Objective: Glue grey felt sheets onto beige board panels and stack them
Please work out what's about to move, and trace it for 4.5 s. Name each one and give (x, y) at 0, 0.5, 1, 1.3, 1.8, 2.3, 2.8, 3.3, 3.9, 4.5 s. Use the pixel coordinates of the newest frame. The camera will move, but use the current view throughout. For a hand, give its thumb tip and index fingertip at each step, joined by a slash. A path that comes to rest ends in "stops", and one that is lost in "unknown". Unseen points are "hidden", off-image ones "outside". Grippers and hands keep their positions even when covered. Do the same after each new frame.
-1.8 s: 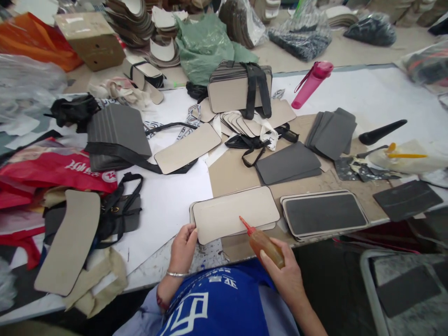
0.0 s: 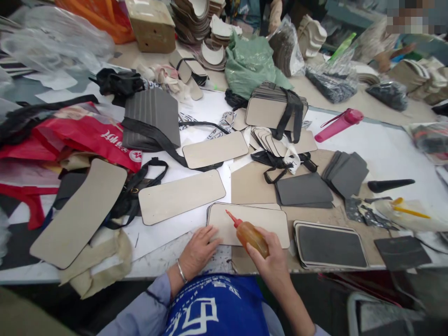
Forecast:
glue squeeze bottle with red nozzle: (251, 237) (250, 232) (290, 236) (285, 241) (232, 247) (286, 252) (298, 255) (250, 263) (286, 271) (273, 274)
right hand: (252, 245)/(254, 229) (251, 240)/(253, 227) (290, 243)/(292, 233) (284, 247)/(286, 236) (237, 256)/(235, 240) (287, 260)/(288, 247) (296, 261)/(298, 250) (251, 270)/(252, 253) (286, 279)/(287, 264) (274, 281)/(274, 264)

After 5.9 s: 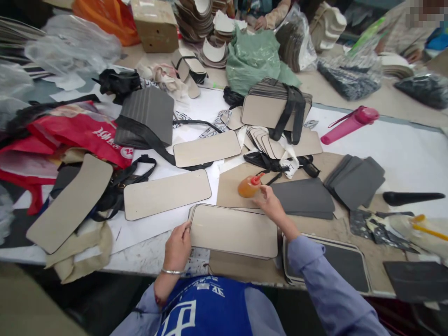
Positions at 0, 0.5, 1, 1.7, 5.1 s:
beige board panel: (234, 231) (234, 231) (234, 231) (232, 231) (124, 129)
left hand: (187, 230)/(192, 223) (188, 234)/(195, 225) (186, 233)/(192, 225) (202, 229)/(207, 218) (187, 244)/(188, 228)
right hand: (257, 200)/(261, 191) (278, 247)/(274, 242) (279, 246)/(276, 247) (282, 243)/(278, 247) (241, 188)/(251, 185)

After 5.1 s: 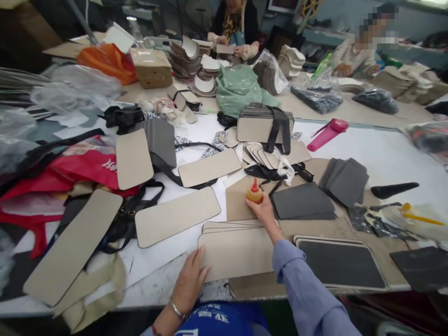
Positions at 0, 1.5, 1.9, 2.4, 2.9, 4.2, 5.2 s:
glue squeeze bottle with red nozzle: (255, 196) (230, 256) (227, 256) (232, 254) (281, 256) (239, 275) (284, 275)
left hand: (205, 265)/(205, 247) (212, 274)/(216, 263) (211, 273)/(216, 263) (211, 272)/(216, 263) (211, 272)/(217, 263) (210, 274)/(217, 265) (209, 275)/(214, 272)
right hand: (249, 200)/(257, 196) (235, 264)/(238, 250) (234, 265)/(234, 251) (238, 266)/(238, 252) (284, 267)/(284, 253) (242, 277)/(246, 262) (287, 284)/(288, 269)

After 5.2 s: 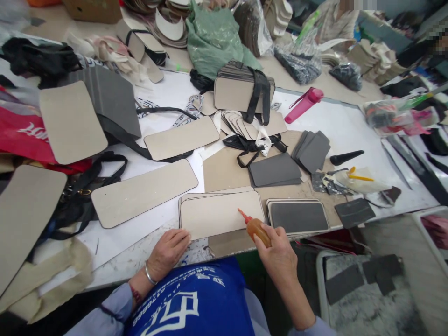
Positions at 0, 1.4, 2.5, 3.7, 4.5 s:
glue squeeze bottle with red nozzle: (257, 231) (222, 246) (225, 256) (237, 254) (271, 233)
left hand: (187, 242)/(192, 239) (188, 243)/(191, 241) (189, 243)/(192, 242) (189, 243)/(192, 241) (182, 237)/(180, 235)
right hand: (259, 237)/(260, 226) (222, 254)/(225, 238) (227, 265)/(228, 248) (239, 260)/(241, 246) (273, 233)/(275, 225)

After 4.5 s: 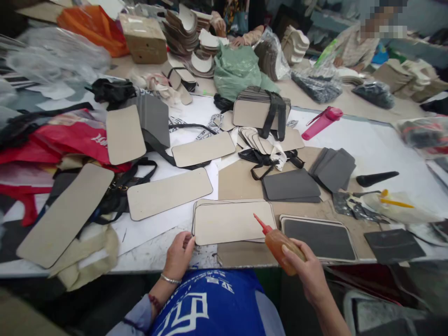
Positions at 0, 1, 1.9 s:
glue squeeze bottle with red nozzle: (281, 248) (249, 236) (308, 245)
left hand: (194, 239)/(192, 237) (197, 245)/(196, 252) (206, 245)/(200, 243)
right hand: (284, 248)/(287, 242) (251, 241)/(254, 232) (317, 243)/(308, 235)

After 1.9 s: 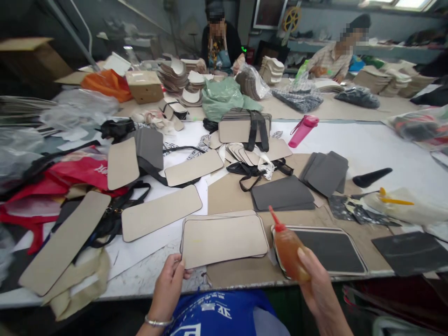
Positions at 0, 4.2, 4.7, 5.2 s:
glue squeeze bottle with red nozzle: (290, 252) (233, 189) stops
beige board panel: (225, 240) outside stops
right hand: (296, 248)/(292, 241) (210, 234)/(210, 226) unknown

